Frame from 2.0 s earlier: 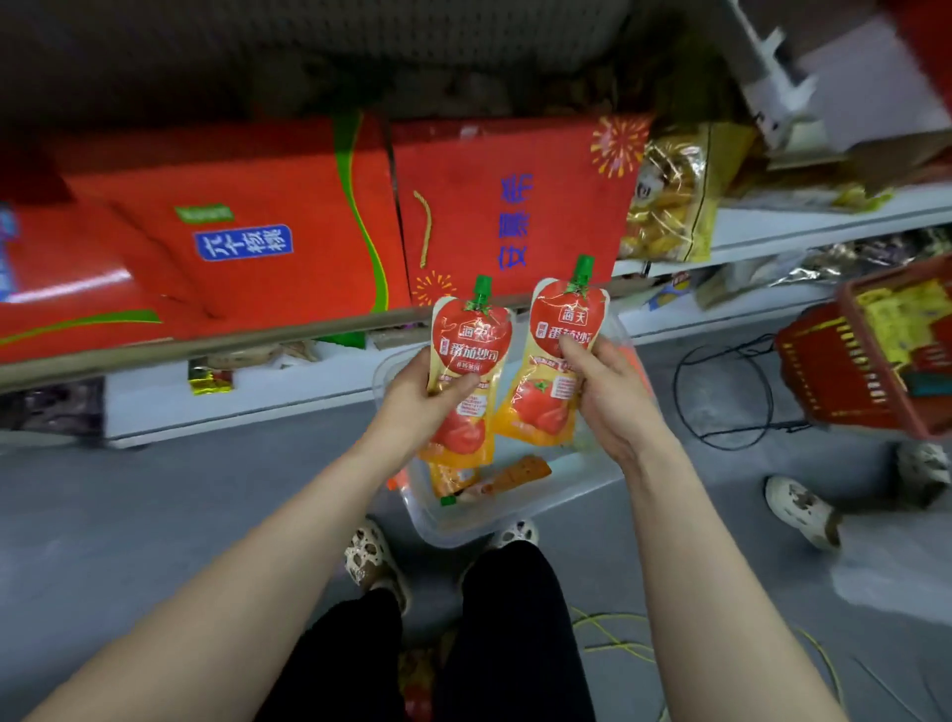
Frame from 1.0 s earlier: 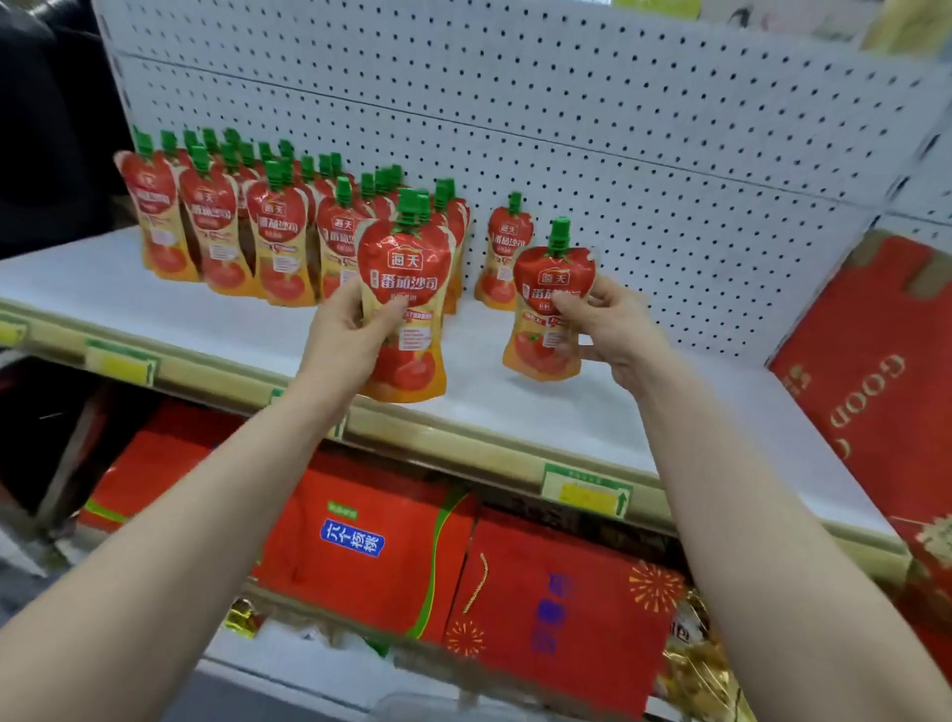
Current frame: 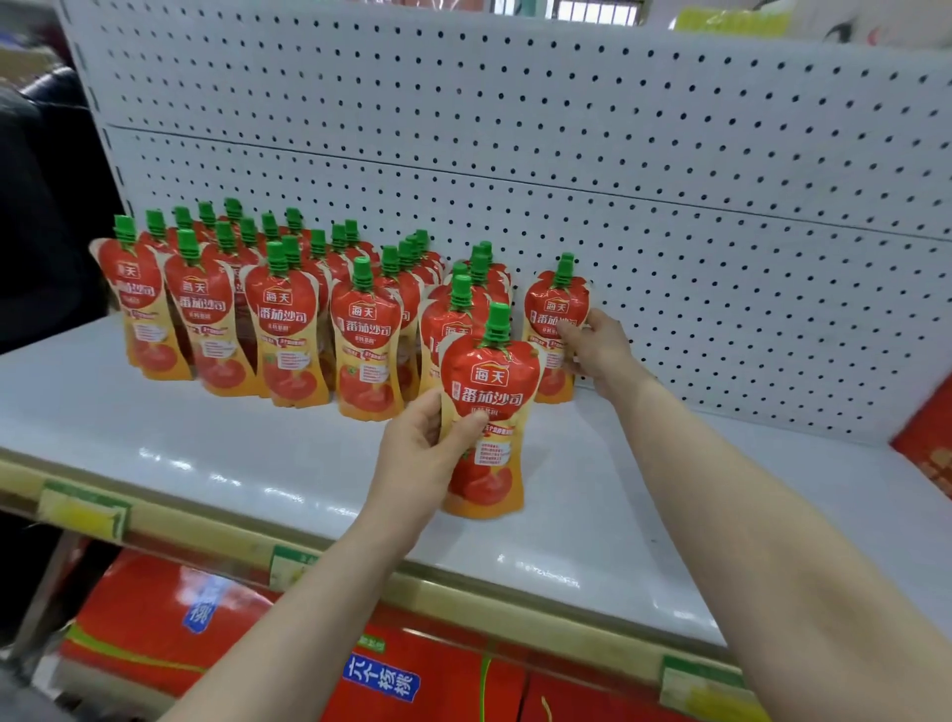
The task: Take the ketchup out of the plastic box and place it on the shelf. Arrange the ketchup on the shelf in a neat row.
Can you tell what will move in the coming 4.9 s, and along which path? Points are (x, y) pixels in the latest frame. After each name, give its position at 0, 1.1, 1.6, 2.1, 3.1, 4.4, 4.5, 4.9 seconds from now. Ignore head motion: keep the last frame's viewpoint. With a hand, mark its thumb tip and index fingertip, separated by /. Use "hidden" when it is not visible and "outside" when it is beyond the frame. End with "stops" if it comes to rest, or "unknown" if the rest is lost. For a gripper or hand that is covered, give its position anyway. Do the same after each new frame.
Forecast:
red ketchup pouch with green cap: (488, 421) (563, 372) (548, 351) stops
left hand: (483, 412)/(484, 396) (552, 444)/(534, 394) (547, 429)/(520, 385) (548, 447)/(552, 413) outside outside outside outside
right hand: (559, 322)/(564, 317) (592, 335)/(589, 333) (572, 316)/(568, 312) (623, 372)/(620, 372) outside outside outside outside

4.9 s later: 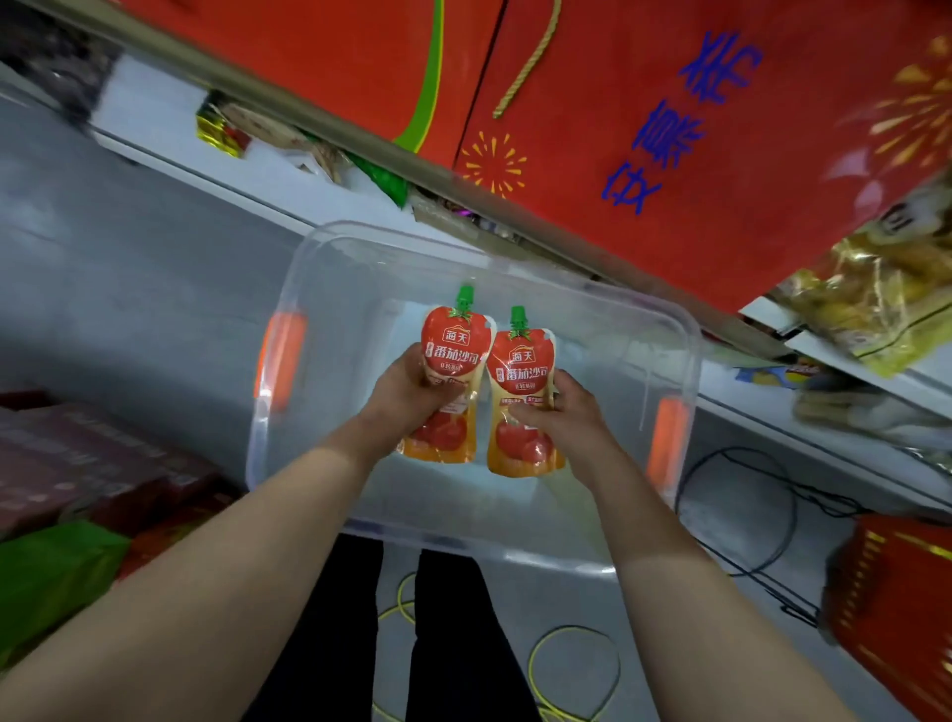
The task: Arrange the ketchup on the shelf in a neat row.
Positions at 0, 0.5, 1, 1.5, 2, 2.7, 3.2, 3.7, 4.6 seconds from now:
red ketchup pouch with green cap: (449, 381) (359, 310) hidden hidden hidden hidden hidden hidden hidden
red ketchup pouch with green cap: (522, 399) (640, 416) hidden hidden hidden hidden hidden hidden hidden
left hand: (471, 387)/(454, 357) (352, 305)/(355, 270) unknown
right hand: (505, 412)/(521, 381) (603, 370)/(603, 296) unknown

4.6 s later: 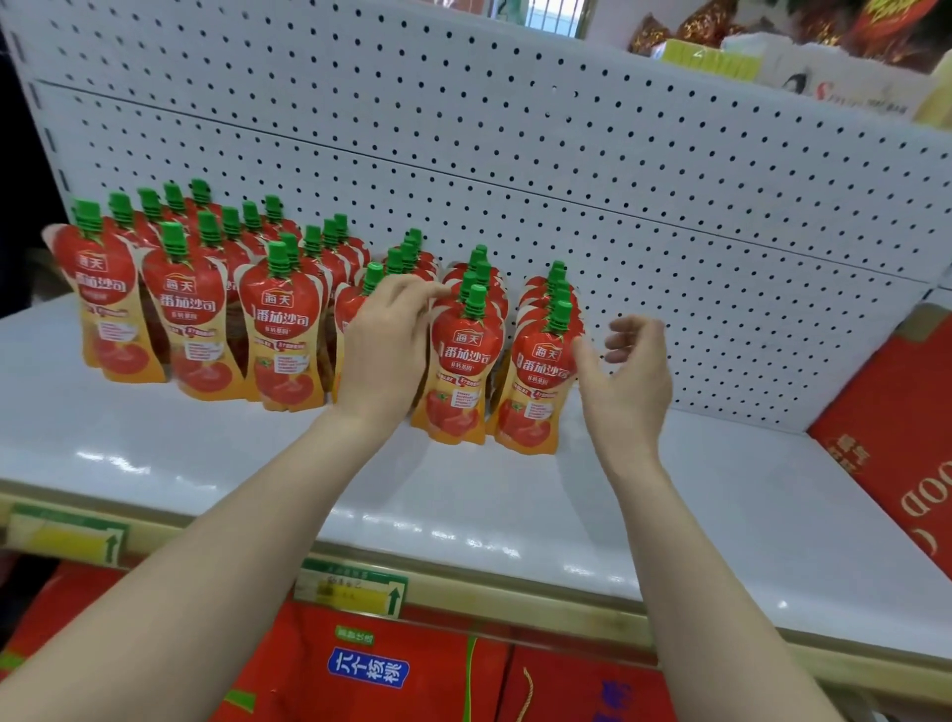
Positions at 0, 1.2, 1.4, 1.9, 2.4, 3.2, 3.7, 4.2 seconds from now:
left hand: (426, 307)/(439, 282) (300, 294)/(274, 223) (296, 303)/(261, 216) (293, 301)/(270, 219) (171, 339)/(104, 258) (153, 343)/(135, 302) (135, 343)/(91, 295) (147, 346)/(100, 313)
right hand: (578, 339)/(609, 331) (416, 317)/(436, 266) (369, 323)/(400, 279) (374, 322)/(398, 283) (272, 331)/(315, 286) (248, 325)/(282, 304) (197, 263)/(215, 250) (193, 253)/(215, 244)

